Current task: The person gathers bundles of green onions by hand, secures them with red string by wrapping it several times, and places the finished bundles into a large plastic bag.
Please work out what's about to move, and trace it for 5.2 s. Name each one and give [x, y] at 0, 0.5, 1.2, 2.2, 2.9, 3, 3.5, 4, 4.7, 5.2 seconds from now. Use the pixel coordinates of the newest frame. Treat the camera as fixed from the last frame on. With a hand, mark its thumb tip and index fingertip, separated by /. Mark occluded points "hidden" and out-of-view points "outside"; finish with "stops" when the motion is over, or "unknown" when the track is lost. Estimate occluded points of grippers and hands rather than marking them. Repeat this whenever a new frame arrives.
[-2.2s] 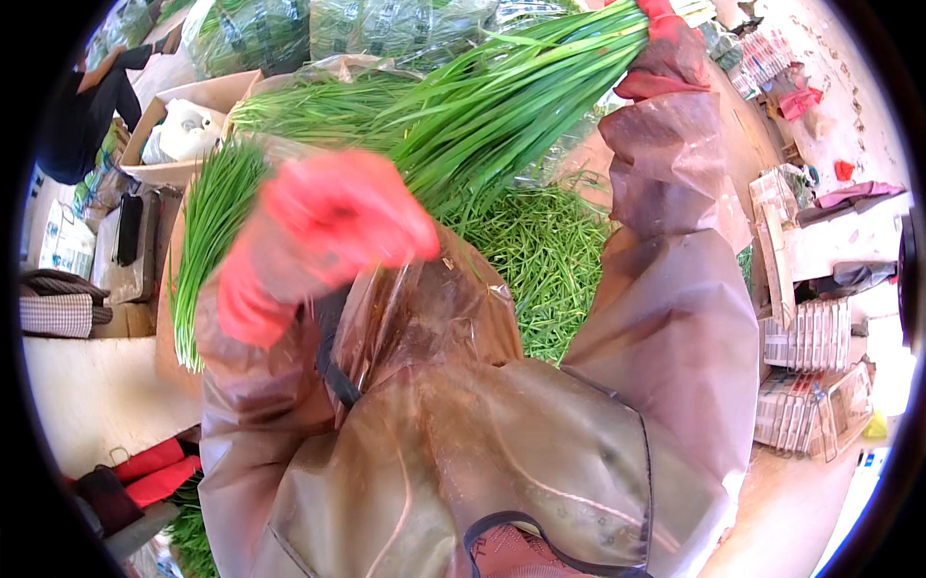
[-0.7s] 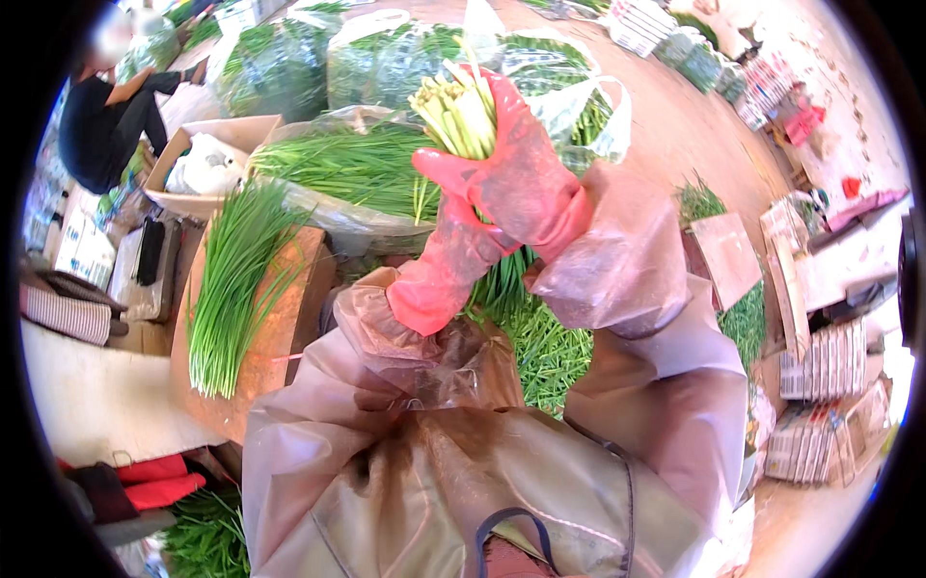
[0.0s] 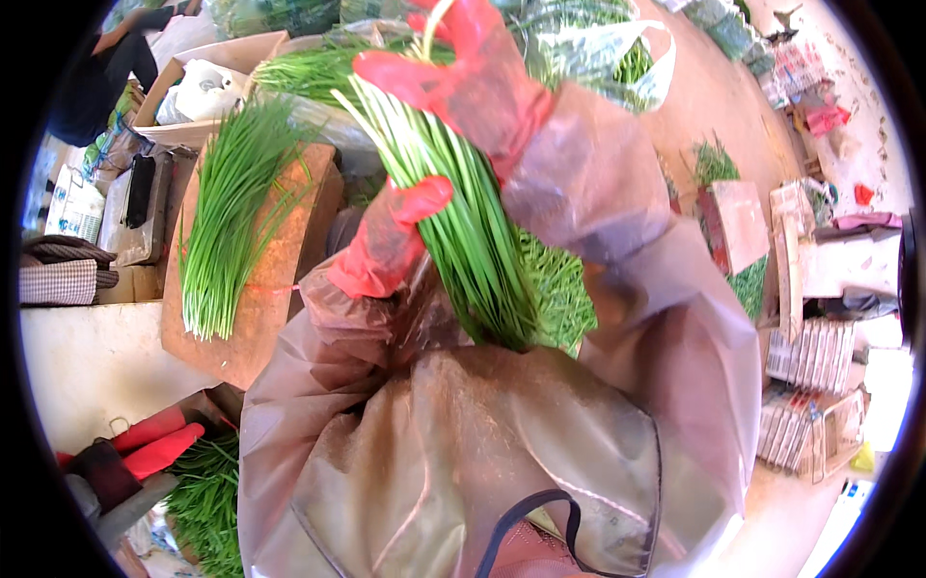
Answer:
bunch of green onions: [451, 210] [416, 222] [415, 211] [374, 223] [217, 235] [212, 251] [231, 247] [241, 216] [234, 238] [247, 223]
left hand: [446, 187]/[472, 152] [353, 184]/[398, 153] [377, 189]/[418, 160] [340, 213]/[377, 169] [218, 234]/[212, 211] [225, 266]/[214, 246] [205, 357]/[210, 330] [191, 318]/[181, 312] [235, 271]/[219, 267] [243, 282]/[223, 272]
right hand: [376, 60]/outside [321, 18]/outside [359, 86]/[358, 93] [356, 139]/[351, 124] [279, 217]/[230, 186] [258, 200]/[200, 198] [238, 223]/[204, 252] [238, 219]/[224, 225] [191, 265]/[176, 274] [241, 269]/[245, 269]

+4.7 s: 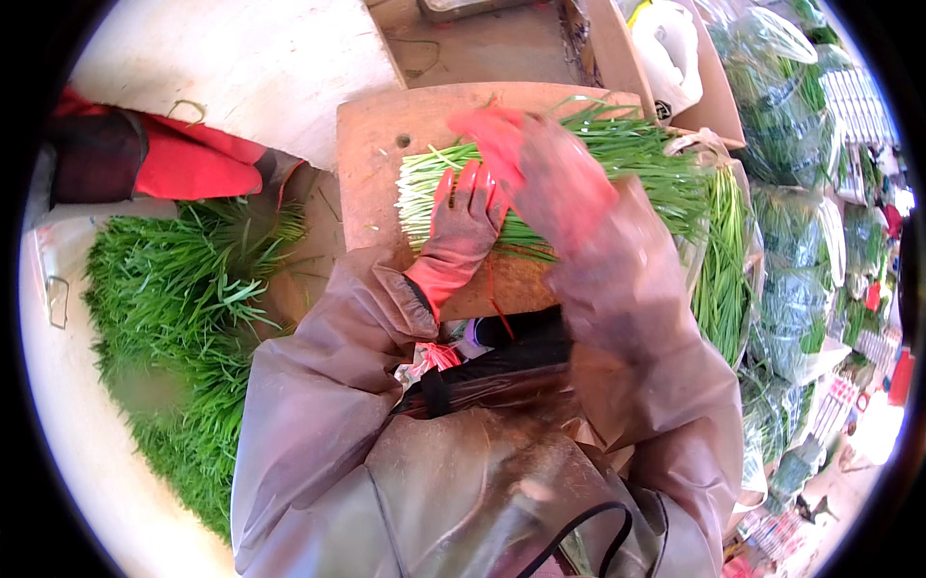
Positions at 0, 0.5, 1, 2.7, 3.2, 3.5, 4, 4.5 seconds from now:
bunch of green onions: [535, 195] [558, 208] [538, 196] [575, 185] [552, 195] [551, 202] [550, 196] [574, 202]
piece of red string: [496, 306] [496, 306] [496, 306] [493, 164] [521, 168] [494, 142] [503, 146] [501, 180]
left hand: [493, 203]/[492, 181] [490, 233]/[496, 206] [477, 181]/[486, 146] [503, 200]/[508, 188] [505, 193]/[503, 174] [496, 194]/[496, 183] [517, 188]/[514, 173] [502, 204]/[500, 201]
right hand: [495, 160]/[472, 132] [491, 197]/[491, 199] [532, 160]/[520, 142] [501, 170]/[492, 163] [503, 155]/[497, 154] [508, 160]/[508, 153] [509, 126]/[512, 125] [511, 175]/[508, 166]

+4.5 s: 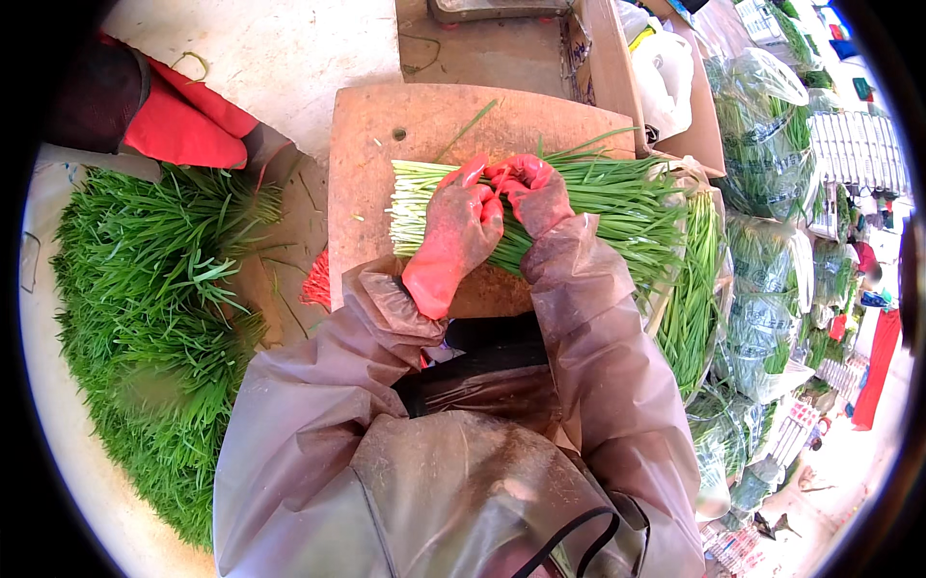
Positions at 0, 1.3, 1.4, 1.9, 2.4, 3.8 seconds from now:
bunch of green onions: [557, 210] [544, 204] [538, 201] [573, 191] [543, 168] [278, 165]
piece of red string: [493, 179] [495, 193] [501, 190] [450, 136] [404, 93] hidden
left hand: [487, 205]/[485, 202] [477, 192]/[478, 161] [478, 195]/[476, 172] [491, 224]/[507, 180] [439, 128]/[429, 133] [385, 203]/[382, 194]
right hand: [498, 178]/[496, 169] [507, 139]/[500, 136] [520, 134]/[510, 126] [496, 211]/[490, 194] [469, 169]/[475, 135] [417, 156]/[448, 127]

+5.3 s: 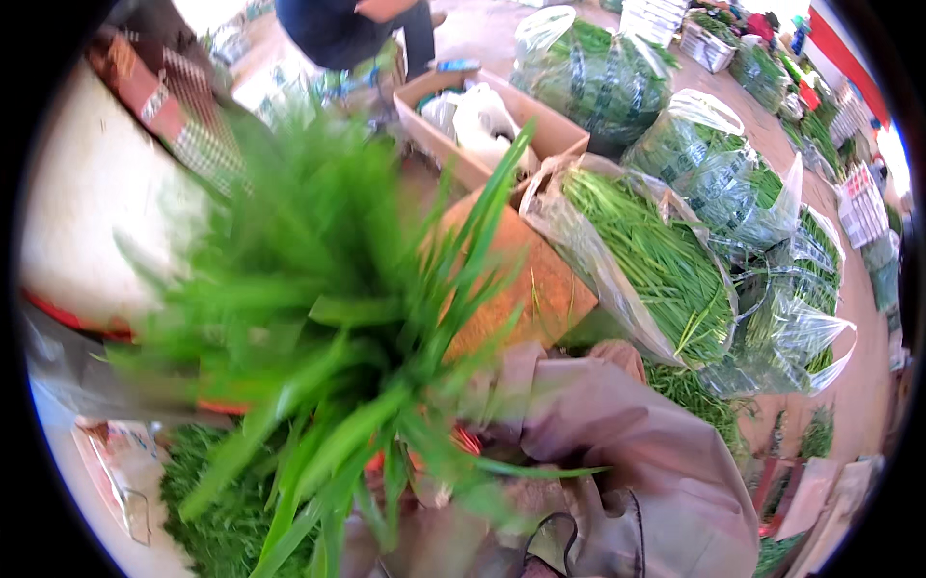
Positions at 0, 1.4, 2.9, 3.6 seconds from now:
bunch of green onions: [318, 318] [457, 339] [451, 317] [426, 307]
piece of red string: hidden [425, 336] [414, 302] [412, 308]
left hand: [361, 386]/[365, 377] [423, 343]/[429, 336] [382, 327]/[365, 314] [435, 332]/[414, 338]
right hand: [384, 399]/[375, 382] [443, 343]/[455, 329] [417, 258]/[412, 267] [425, 244]/[420, 260]

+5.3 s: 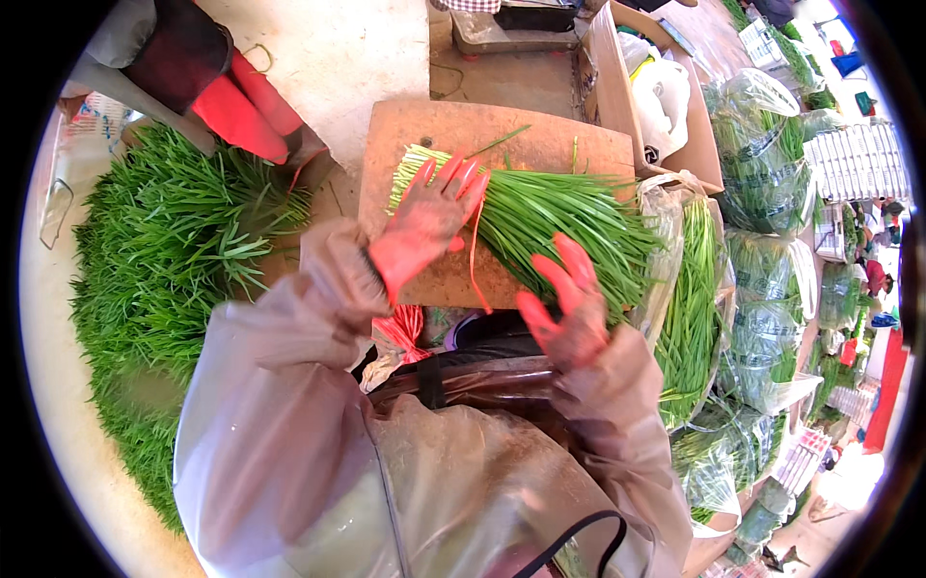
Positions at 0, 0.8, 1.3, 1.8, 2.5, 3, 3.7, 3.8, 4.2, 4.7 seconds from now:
bunch of green onions: [528, 220] [530, 233] [287, 150] [170, 521] [280, 409] [278, 536] [268, 511] [268, 511] [231, 503] hidden
piece of red string: [476, 246] [425, 281] [380, 312] [234, 483] [349, 441] [302, 495] hidden hidden hidden hidden
left hand: [486, 235]/[496, 183] [543, 216]/[553, 185] [272, 220]/[263, 173] [172, 531]/[160, 529] [303, 440]/[285, 442] [289, 536]/[315, 539] [282, 503]/[300, 503] [284, 503]/[301, 504] [239, 533]/[247, 546] [302, 344]/[302, 340]
right hand: [521, 303]/[539, 255] [478, 352]/[470, 327] [506, 336]/[489, 314] [503, 298]/[480, 278] [499, 273]/[480, 256] [496, 272]/[479, 254] [513, 287]/[502, 268] [510, 287]/[500, 269] [490, 313]/[483, 290] [505, 352]/[497, 331]

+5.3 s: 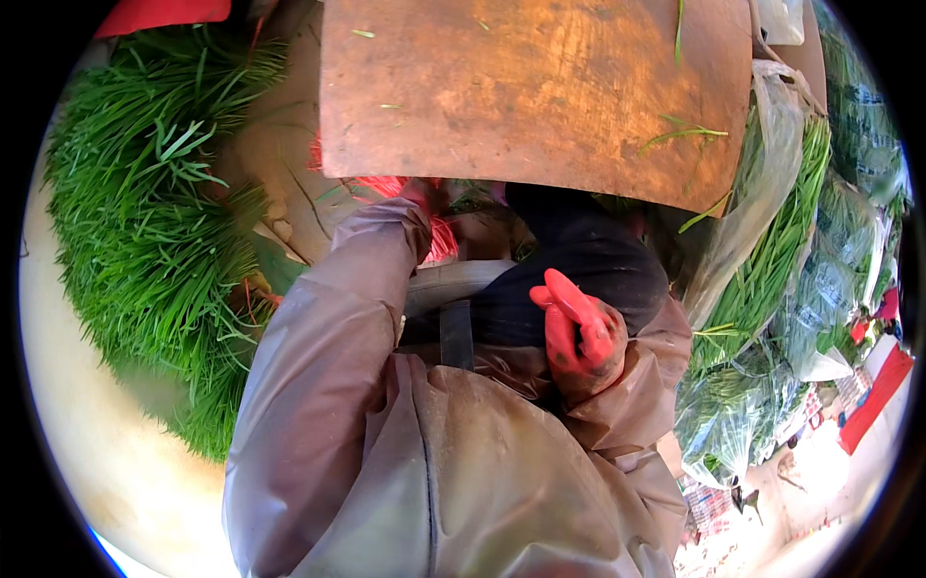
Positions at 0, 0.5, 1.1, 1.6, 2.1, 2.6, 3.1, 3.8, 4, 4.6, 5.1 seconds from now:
piece of red string: hidden hidden [367, 199] [401, 186] [531, 82] [520, 23] [493, 41] [659, 28] stops
loose yellowish onion stalks: [713, 323] [713, 323] [713, 323] [713, 323] [713, 323] [713, 323] [692, 358] [758, 390] [821, 290] hidden hidden
handful of untrimmed green onions: hidden hidden hidden hidden hidden hidden hidden hidden hidden [764, 146] [833, 270]
left hand: [449, 174]/[447, 178] [407, 247]/[415, 232] [411, 229]/[415, 202] [417, 219]/[420, 192] [392, 219]/[394, 207] [515, 54]/outside outside [747, 191]/[760, 179] [729, 166]/[728, 151] [717, 150]/[753, 131] [779, 251]/[820, 177]
right hand: [556, 308]/[557, 281] [472, 269]/[465, 243] [386, 235]/[388, 222] [420, 222]/[403, 225] [577, 30]/[566, 23] [719, 250]/[707, 247] [668, 355]/[682, 349] [745, 390]/[758, 383] [805, 290]/[819, 285] [743, 166]/[796, 153] [826, 279]/[845, 259]

